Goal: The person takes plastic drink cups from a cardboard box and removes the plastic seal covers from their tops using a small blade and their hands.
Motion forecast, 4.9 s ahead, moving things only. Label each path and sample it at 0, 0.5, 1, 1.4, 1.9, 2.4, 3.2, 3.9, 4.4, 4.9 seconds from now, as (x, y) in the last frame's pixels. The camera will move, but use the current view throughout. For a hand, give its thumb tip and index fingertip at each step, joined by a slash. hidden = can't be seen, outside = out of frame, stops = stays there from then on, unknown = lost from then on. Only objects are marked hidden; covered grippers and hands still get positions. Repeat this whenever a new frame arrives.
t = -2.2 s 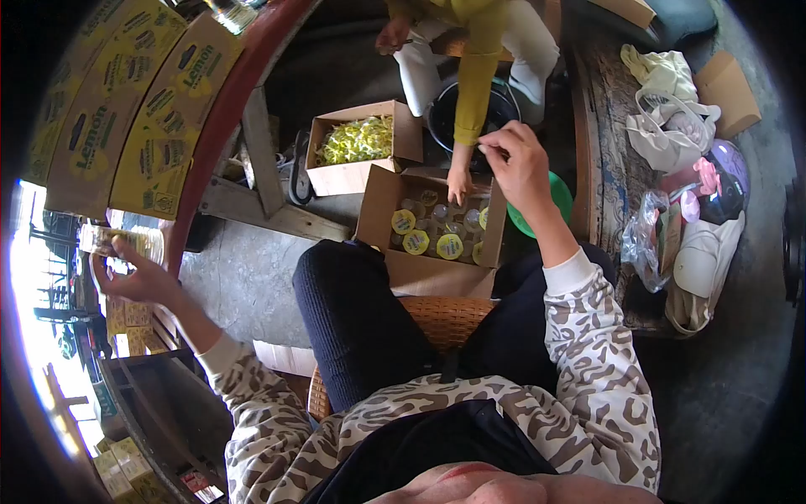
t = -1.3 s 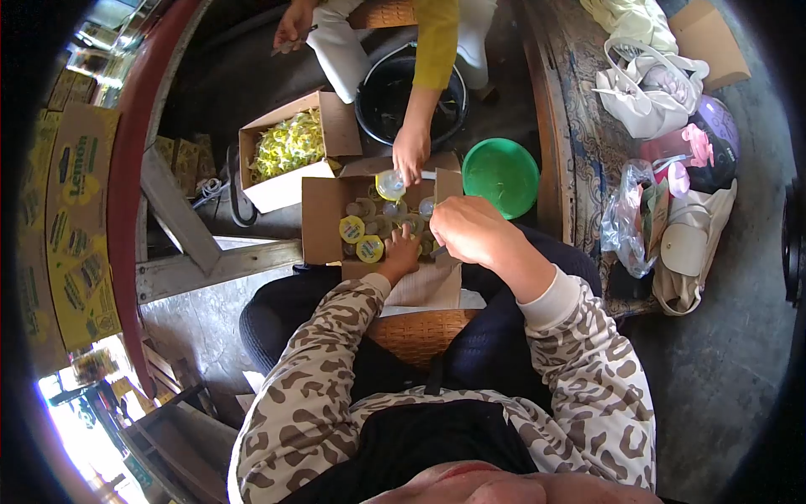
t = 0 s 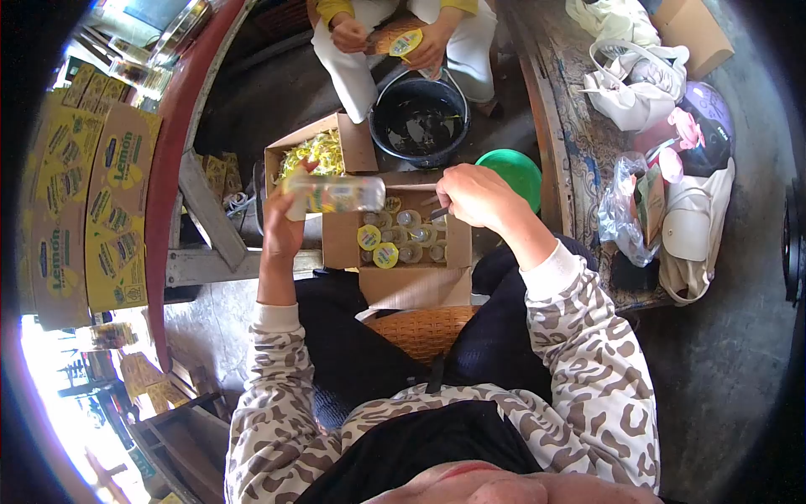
clear plastic cup with yellow lemon seal: (334, 194) (323, 211) (374, 194) stops
small metal blade: (438, 214) (421, 183) (385, 179) (370, 197) (373, 193) (370, 190) (367, 184) (361, 189) (367, 193) (371, 194)
left hand: (300, 193)/(313, 165) (318, 186)/(324, 165) (403, 211)/(367, 157) (408, 214)/(366, 158) (410, 214)/(364, 158) (398, 209)/(352, 158) (403, 205)/(347, 161) (407, 204)/(345, 165) stops
right hand: (457, 201)/(453, 205) (440, 184)/(436, 184) (404, 185)/(390, 180) (392, 198)/(376, 194) (391, 200)/(377, 193) (401, 182)/(395, 177) (379, 192)/(376, 185) (379, 199)/(374, 191) (385, 203)/(381, 195) (389, 204)/(386, 197)

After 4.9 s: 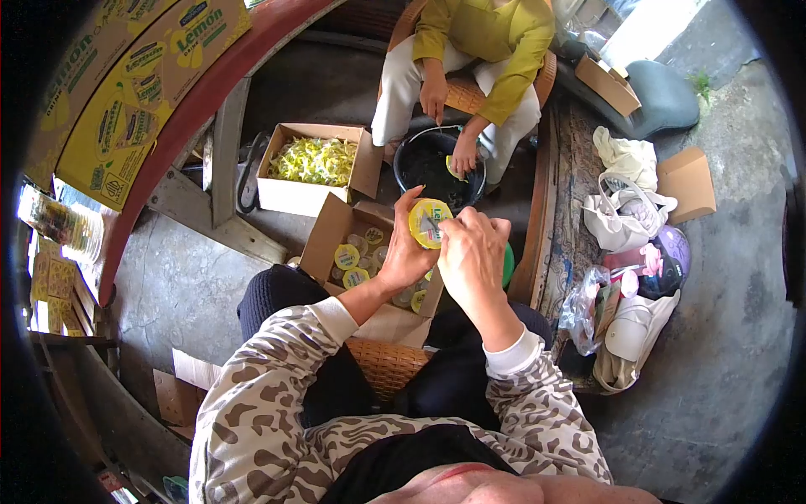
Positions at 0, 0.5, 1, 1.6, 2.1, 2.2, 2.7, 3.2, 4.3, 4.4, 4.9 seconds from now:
clear plastic cup with yellow lemon seal: (429, 224) (425, 212) (428, 183) (435, 187) (431, 191) (432, 189) (431, 187) (432, 189) (421, 188) (425, 184) (401, 196)
small metal blade: (433, 222) (435, 220) (507, 193) (505, 206) (504, 206) (504, 205) hidden hidden (498, 204) (490, 217) (488, 196)
left hand: (448, 244)/(418, 187) (442, 229)/(413, 177) (435, 196)/(422, 159) (439, 200)/(424, 172) (426, 194)/(423, 180) (425, 194)/(425, 179) (422, 191)/(424, 177) (420, 193)/(428, 181) (416, 199)/(407, 196) (417, 191)/(412, 193) (406, 238)/(408, 205)
right hand: (446, 237)/(445, 230) (452, 227)/(451, 225) (516, 205)/(518, 202) (515, 216)/(516, 214) (514, 215)/(514, 214) (514, 216)/(512, 214) (508, 217)/(506, 217) (502, 224)/(499, 223) (498, 226)/(498, 223) (499, 225)/(497, 224) (498, 207)/(500, 205)

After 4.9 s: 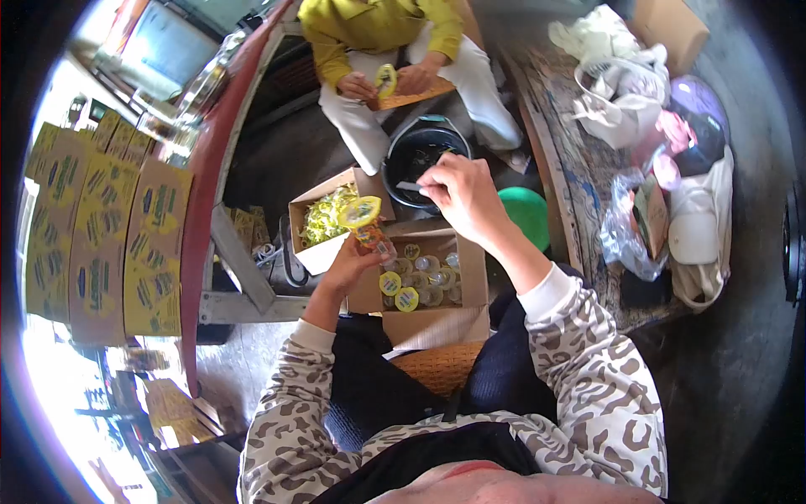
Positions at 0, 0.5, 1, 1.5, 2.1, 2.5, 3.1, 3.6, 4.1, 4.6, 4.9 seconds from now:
clear plastic cup with yellow lemon seal: (364, 223) (361, 224) (363, 234) (362, 244) (346, 255) (334, 263) (335, 268) (337, 271) (346, 273) (346, 268) (346, 265)
small metal blade: (409, 186) (358, 229) (342, 246) (343, 259) (321, 283) (303, 301) (309, 300) (309, 298) (330, 289) (339, 279) (337, 275)
left hand: (384, 255)/(379, 225) (384, 246)/(366, 217) (379, 245)/(355, 221) (375, 262)/(365, 236) (360, 270)/(343, 246) (348, 280)/(330, 254) (347, 289)/(339, 260) (348, 294)/(335, 262) (359, 294)/(347, 265) (361, 286)/(343, 261) (358, 278)/(335, 255)
right hand: (427, 189)/(427, 187) (397, 219)/(386, 218) (388, 239)/(375, 234) (385, 252)/(372, 247) (377, 262)/(364, 259) (366, 275)/(349, 272) (363, 280)/(349, 279) (362, 282)/(343, 280) (367, 283)/(355, 280) (372, 279)/(364, 276) (374, 276)/(364, 271)

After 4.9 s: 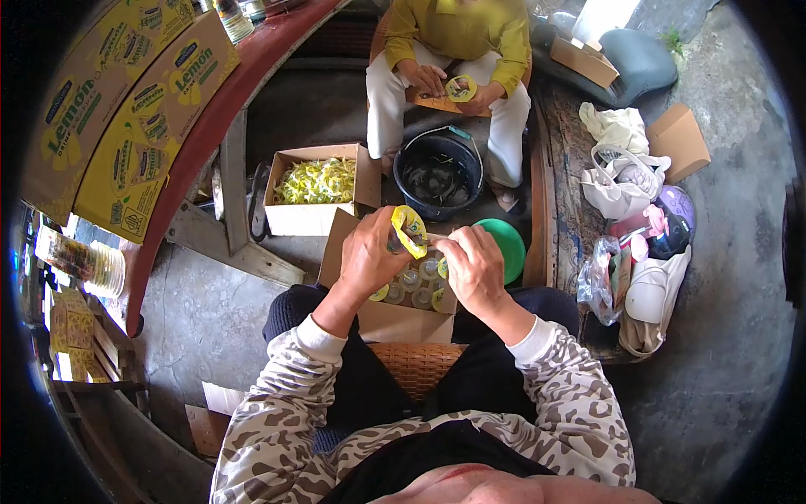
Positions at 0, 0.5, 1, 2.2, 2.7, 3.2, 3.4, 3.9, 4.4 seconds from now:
clear plastic cup with yellow lemon seal: (407, 232) (406, 234) (406, 229) (389, 210) (381, 200) (392, 205) (396, 205) (396, 213) (420, 233)
small metal blade: (424, 238) (426, 242) (430, 239) (460, 202) (427, 255) (404, 316) (405, 318) (415, 318) (415, 318)
left hand: (415, 249)/(400, 218) (414, 256)/(406, 227) (413, 251)/(406, 223) (413, 231)/(392, 204) (397, 220)/(378, 194) (405, 224)/(386, 196) (408, 224)/(389, 198) (407, 233)/(392, 204) (438, 261)/(424, 225)
right hand: (445, 252)/(441, 243) (441, 254)/(439, 246) (446, 248)/(443, 244) (468, 212)/(469, 208) (435, 260)/(436, 255) (410, 315)/(411, 312) (411, 313)/(412, 311) (421, 190)/(416, 191) (428, 223)/(433, 213)

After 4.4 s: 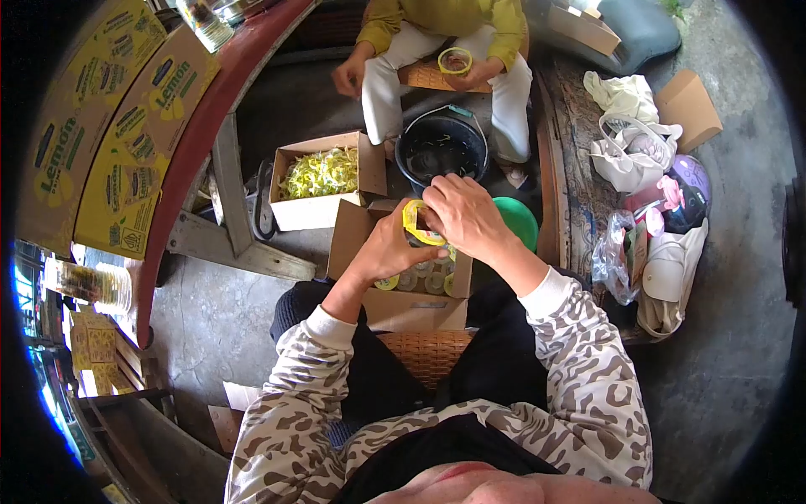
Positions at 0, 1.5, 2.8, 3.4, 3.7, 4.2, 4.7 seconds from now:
clear plastic cup with yellow lemon seal: (422, 223) (433, 234) (438, 220) (433, 237) (440, 230) (451, 224) (428, 216)
left hand: (443, 251)/(426, 214) (453, 264)/(446, 226) (455, 234)/(427, 200) (445, 259)/(441, 230) (457, 243)/(442, 216) (468, 235)/(449, 214) (450, 233)/(424, 201)
right hand: (429, 212)/(433, 201) (423, 209)/(425, 207) (451, 191)/(450, 191) (431, 224)/(440, 214) (433, 209)/(444, 208) (452, 180)/(456, 186) (457, 175)/(455, 179)

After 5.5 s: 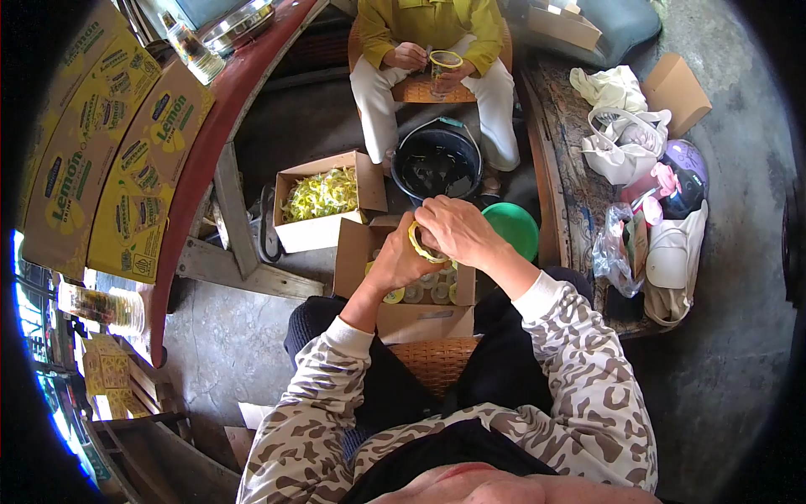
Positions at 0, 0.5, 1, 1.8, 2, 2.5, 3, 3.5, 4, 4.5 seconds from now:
clear plastic cup with yellow lemon seal: (424, 242) (428, 238) (429, 226) (427, 232) (427, 242) (430, 246) (438, 235) (437, 244) (431, 232) (427, 239)
left hand: (445, 260)/(425, 217) (448, 257)/(434, 226) (450, 238)/(426, 219) (450, 257)/(433, 219) (448, 268)/(437, 220) (442, 267)/(437, 238) (451, 255)/(437, 224) (450, 264)/(437, 230) (447, 251)/(431, 223) (446, 257)/(427, 223)
right hand: (424, 230)/(427, 219) (421, 227)/(434, 221) (423, 205)/(429, 208) (423, 217)/(431, 209) (423, 223)/(433, 215) (421, 229)/(431, 221) (438, 194)/(443, 197) (419, 221)/(424, 214) (468, 175)/(462, 175) (422, 232)/(431, 217)

